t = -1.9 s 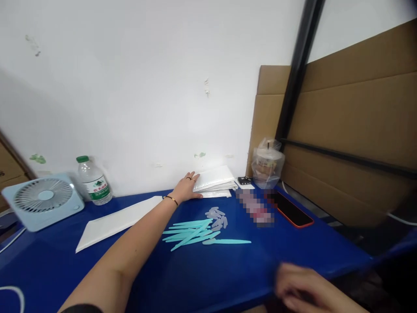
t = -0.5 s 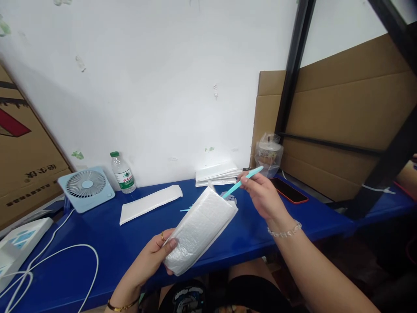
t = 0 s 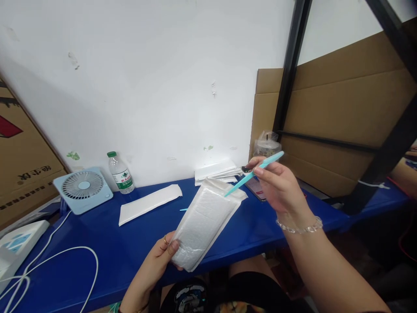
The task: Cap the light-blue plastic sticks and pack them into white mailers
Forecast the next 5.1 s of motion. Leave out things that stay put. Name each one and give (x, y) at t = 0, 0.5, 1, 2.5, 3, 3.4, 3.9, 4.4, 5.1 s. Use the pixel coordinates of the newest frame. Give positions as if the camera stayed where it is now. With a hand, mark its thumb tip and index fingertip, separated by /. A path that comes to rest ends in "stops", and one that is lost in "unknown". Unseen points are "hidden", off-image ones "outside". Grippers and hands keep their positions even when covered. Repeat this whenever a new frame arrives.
white bubble mailer: (205, 224) (209, 220) (202, 215) (212, 162) (218, 165) stops
light-blue plastic stick: (253, 174) (240, 176) (213, 173) hidden hidden hidden hidden hidden hidden
light-blue plastic stick: hidden hidden hidden hidden hidden (212, 202) (209, 194) (205, 192) (203, 190)
translucent plastic cap: hidden hidden hidden hidden hidden hidden (222, 188) (219, 186) (209, 198)
left hand: (180, 241)/(189, 238) (183, 239)/(192, 240) (181, 238)/(192, 235) (174, 191)/(187, 188) (187, 193)/(186, 187) (208, 202)/(207, 200) (203, 195)/(202, 199) (200, 193)/(200, 196) (198, 192)/(198, 194)
right hand: (251, 171)/(249, 167) (236, 180)/(236, 176) (220, 175)/(212, 173) (229, 154)/(229, 157) (223, 182)/(220, 182) (225, 190)/(222, 189) (224, 188)/(224, 189) (221, 187)/(220, 186) (212, 198)/(209, 199)

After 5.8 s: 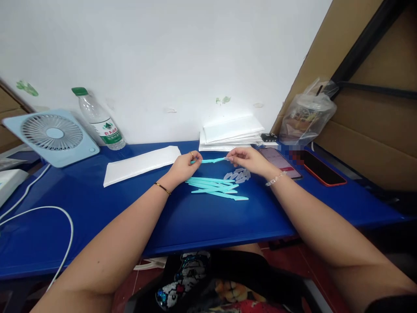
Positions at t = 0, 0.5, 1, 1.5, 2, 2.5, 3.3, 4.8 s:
translucent plastic cap: (228, 158) (226, 160) (224, 167) hidden hidden hidden hidden hidden
translucent plastic cap: hidden hidden hidden hidden hidden hidden (236, 167) (225, 159)
left hand: (201, 161)/(201, 163) (202, 162)/(202, 164) (204, 166)/(204, 166) (206, 171)/(205, 166) (210, 172)/(206, 174) (206, 167)/(202, 169) (209, 178)/(208, 177) (206, 164)/(204, 166)
right hand: (229, 159)/(227, 160) (226, 162)/(224, 162) (229, 172)/(226, 172) (234, 156)/(232, 154) (234, 156)/(236, 156) (233, 156)/(235, 158) (241, 168)/(241, 167) (230, 162)/(230, 160)

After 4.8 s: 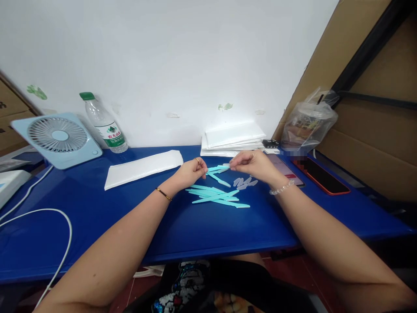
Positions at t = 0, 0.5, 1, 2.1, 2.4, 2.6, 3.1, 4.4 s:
left hand: (208, 170)/(205, 172) (209, 170)/(206, 172) (212, 178)/(212, 169) (210, 171)/(207, 173) (215, 172)/(212, 174) (215, 174)/(213, 169) (215, 191)/(212, 193) (208, 171)/(208, 173)
right hand: (232, 169)/(232, 166) (232, 170)/(232, 167) (238, 171)/(236, 167) (235, 167)/(236, 168) (227, 172)/(228, 173) (230, 167)/(230, 168) (238, 182)/(237, 180) (240, 173)/(237, 171)

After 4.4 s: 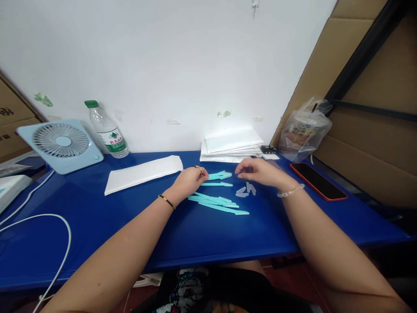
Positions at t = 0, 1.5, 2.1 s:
right hand: (238, 179)/(236, 177) (236, 172)/(238, 172) (231, 175)/(231, 176)

